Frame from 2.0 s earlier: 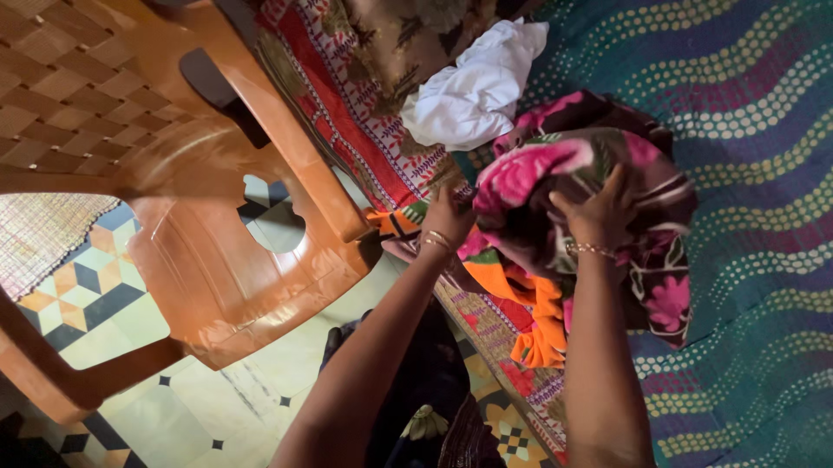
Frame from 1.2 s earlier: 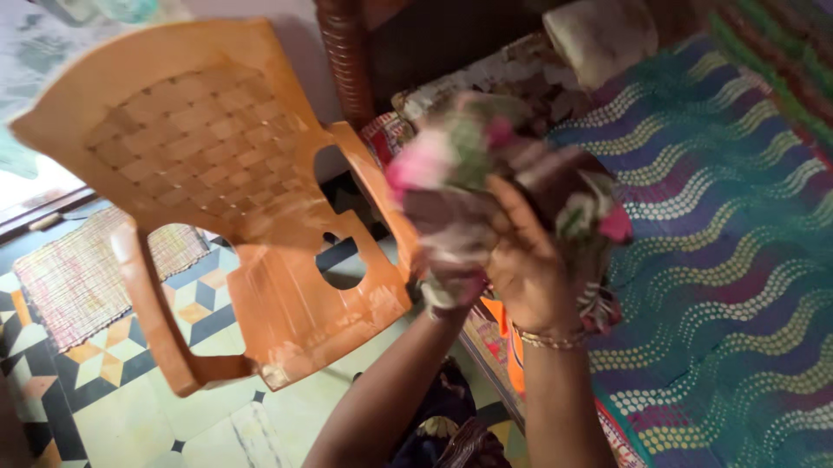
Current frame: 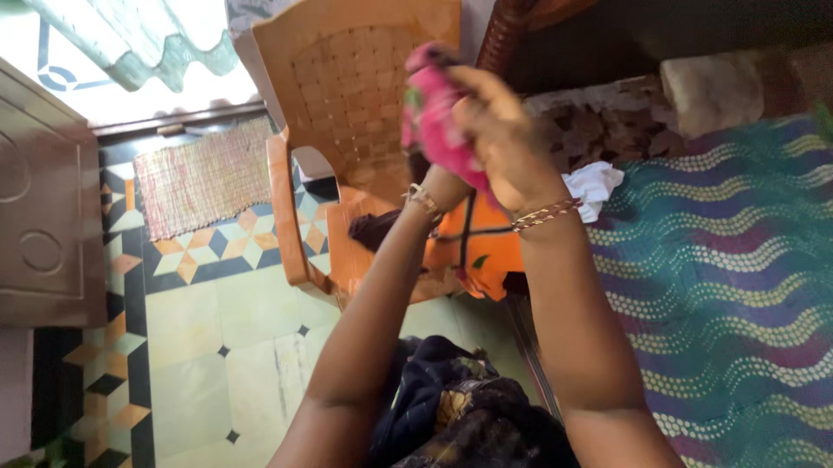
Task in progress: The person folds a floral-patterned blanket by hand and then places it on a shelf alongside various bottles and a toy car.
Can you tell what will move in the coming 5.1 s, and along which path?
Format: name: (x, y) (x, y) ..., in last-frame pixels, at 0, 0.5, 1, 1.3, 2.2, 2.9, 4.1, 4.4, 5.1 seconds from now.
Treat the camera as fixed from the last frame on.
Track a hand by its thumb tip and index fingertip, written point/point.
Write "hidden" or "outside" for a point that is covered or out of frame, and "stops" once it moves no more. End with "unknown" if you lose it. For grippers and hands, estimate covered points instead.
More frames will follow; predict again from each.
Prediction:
floral orange and brown blanket: (456, 195) (407, 124) (397, 154) (422, 154) (417, 200) (368, 158) (484, 202) (418, 172) (513, 209)
left hand: (495, 162)/(490, 145) (344, 40)/(369, 25) (444, 139)/(432, 110) (426, 121)/(391, 89) (460, 157)/(439, 107) (281, 75)/(264, 39) (393, 195)/(387, 190) (272, 75)/(292, 69) (336, 162)/(300, 139)
right hand: (474, 97)/(468, 75) (435, 196)/(441, 166) (458, 59)/(450, 44) (457, 133)/(463, 94) (481, 116)/(481, 76) (438, 195)/(442, 175) (609, 123)/(630, 78) (527, 230)/(541, 197) (829, 170)/(733, 105)

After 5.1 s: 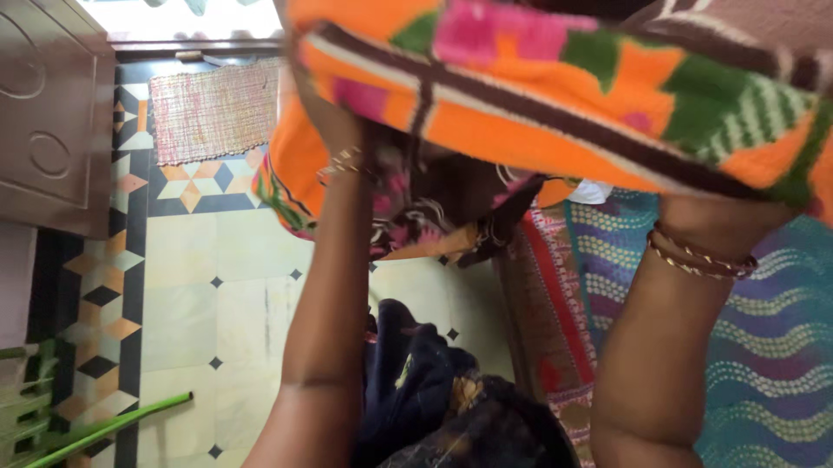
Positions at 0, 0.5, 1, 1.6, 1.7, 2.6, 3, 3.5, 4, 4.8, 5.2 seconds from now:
floral orange and brown blanket: (501, 124) (678, 259) (688, 259) (731, 298) (741, 313) (500, 205) (418, 148) (424, 85) (426, 57) (398, 64) (396, 74)
left hand: (330, 57)/(296, 28) (600, 281)/(587, 251) (520, 236)/(523, 202) (700, 413)/(711, 388) (711, 429)/(724, 403) (259, 166)/(247, 159) (101, 68)/(95, 66) outside outside outside outside
right hand: (832, 95)/(749, 27) outside outside outside outside (769, 73)/(790, 20) unknown

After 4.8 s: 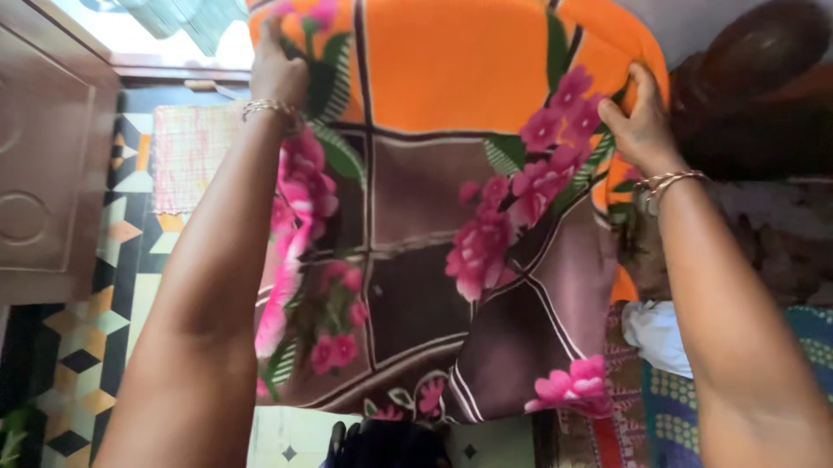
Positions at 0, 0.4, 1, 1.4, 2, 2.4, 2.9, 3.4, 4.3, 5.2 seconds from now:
floral orange and brown blanket: (442, 208) (438, 217) (439, 223) (415, 267) (393, 287) (451, 311) (407, 295) (412, 304) (369, 306) (374, 325)
left hand: (292, 59)/(279, 22) (287, 61)/(281, 47) (284, 46)/(276, 54) unknown
right hand: (609, 108)/(638, 73) (637, 80)/(634, 73) (641, 81)/(641, 76) (621, 157)/(634, 145) (592, 353)/(606, 358) (713, 328)/(720, 322) (576, 381)/(584, 379) (658, 293)/(660, 289) (510, 391)/(528, 374) (634, 298)/(631, 301)

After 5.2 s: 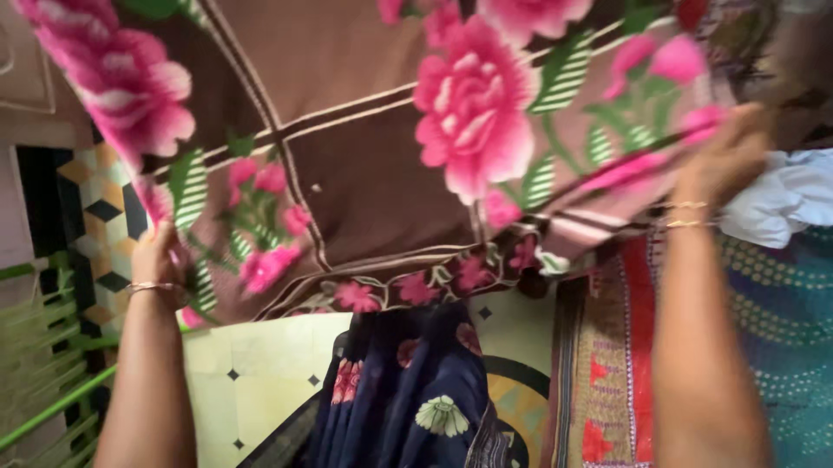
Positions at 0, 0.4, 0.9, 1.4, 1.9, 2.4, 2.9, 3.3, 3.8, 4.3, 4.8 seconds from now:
floral orange and brown blanket: (377, 149) (321, 156) (376, 146) (391, 145) (437, 121) (434, 121) (435, 130) (435, 127) (436, 136) (437, 136) (439, 124)
left hand: (156, 224)/(160, 227) (32, 229)/(22, 241) (306, 211)/(258, 179) (342, 165)/(310, 124) (404, 94)/(380, 48) (399, 113)/(377, 71) (399, 104)/(382, 59) (413, 126)/(386, 83) (385, 129)/(352, 92) (404, 127)/(380, 87) (396, 128)/(373, 86)
right hand: (740, 110)/(730, 121) (665, 167)/(669, 165) (650, 188)/(650, 188) (464, 166)/(478, 122) (513, 102)/(540, 63) (485, 101)/(505, 60) (506, 95)/(524, 57) (492, 115)/(518, 79) (520, 133)/(546, 95) (491, 122)/(516, 81) (495, 131)/(519, 85)

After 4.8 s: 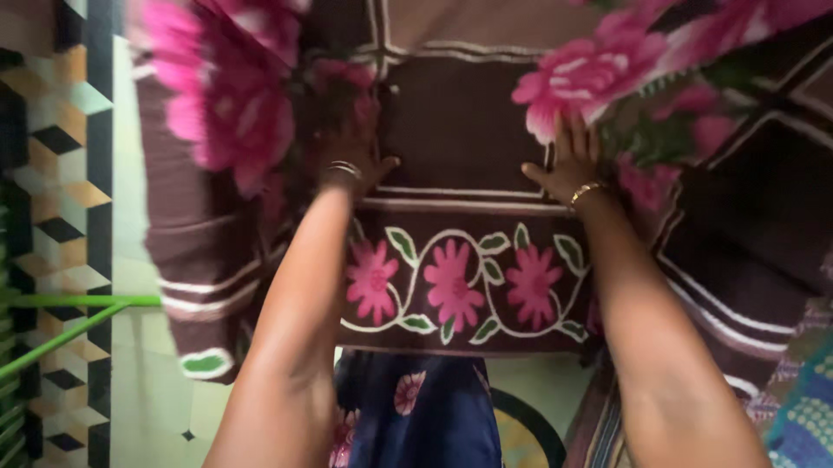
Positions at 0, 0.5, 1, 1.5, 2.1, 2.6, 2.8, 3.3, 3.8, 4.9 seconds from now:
floral orange and brown blanket: (456, 156) (482, 119) (482, 101) (478, 131) (469, 147) (457, 170) (458, 166) (459, 174) (461, 173) (480, 136)
left hand: (401, 160)/(373, 103) outside outside outside (390, 137)/(368, 91) (402, 148)/(373, 98) (422, 217)/(390, 170) (398, 276)/(367, 239) (388, 276)/(355, 244) (237, 169)/(137, 87)
right hand: (526, 167)/(564, 111) outside outside (645, 122)/(653, 75) (551, 144)/(584, 100) (533, 159)/(572, 117) (515, 226)/(552, 185) (524, 268)/(563, 238) (547, 244)/(586, 215) (688, 194)/(800, 116)

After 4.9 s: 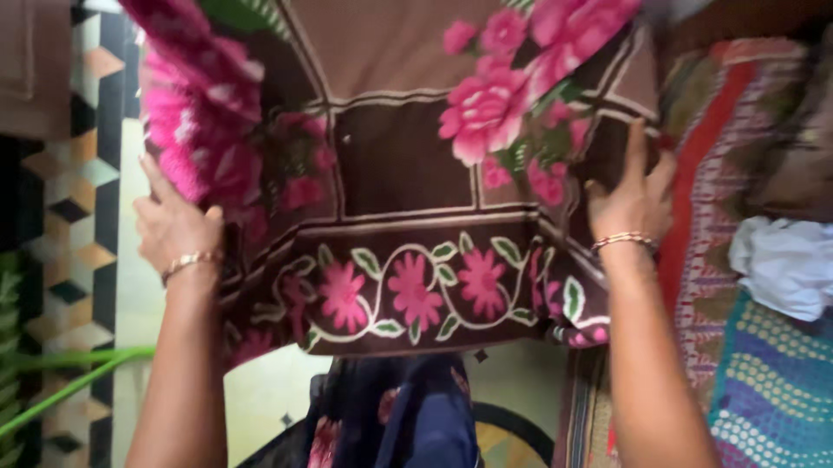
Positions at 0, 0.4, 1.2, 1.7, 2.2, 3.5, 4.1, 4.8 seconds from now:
floral orange and brown blanket: (410, 162) (408, 160) (412, 166) (408, 188) (431, 185) (420, 194) (417, 188) (421, 186)
left hand: (220, 213)/(138, 156) (232, 207)/(158, 151) (227, 168)/(157, 107) (251, 156)/(166, 104) (364, 276)/(341, 236) (390, 181)/(373, 138) (390, 164)/(372, 110) (387, 253)/(356, 216)
right hand: (590, 190)/(644, 118) (599, 183)/(648, 118) (627, 166)/(687, 98) (613, 164)/(695, 105) (490, 259)/(515, 227) (456, 177)/(470, 129) (452, 158)/(466, 105) (473, 262)/(492, 230)

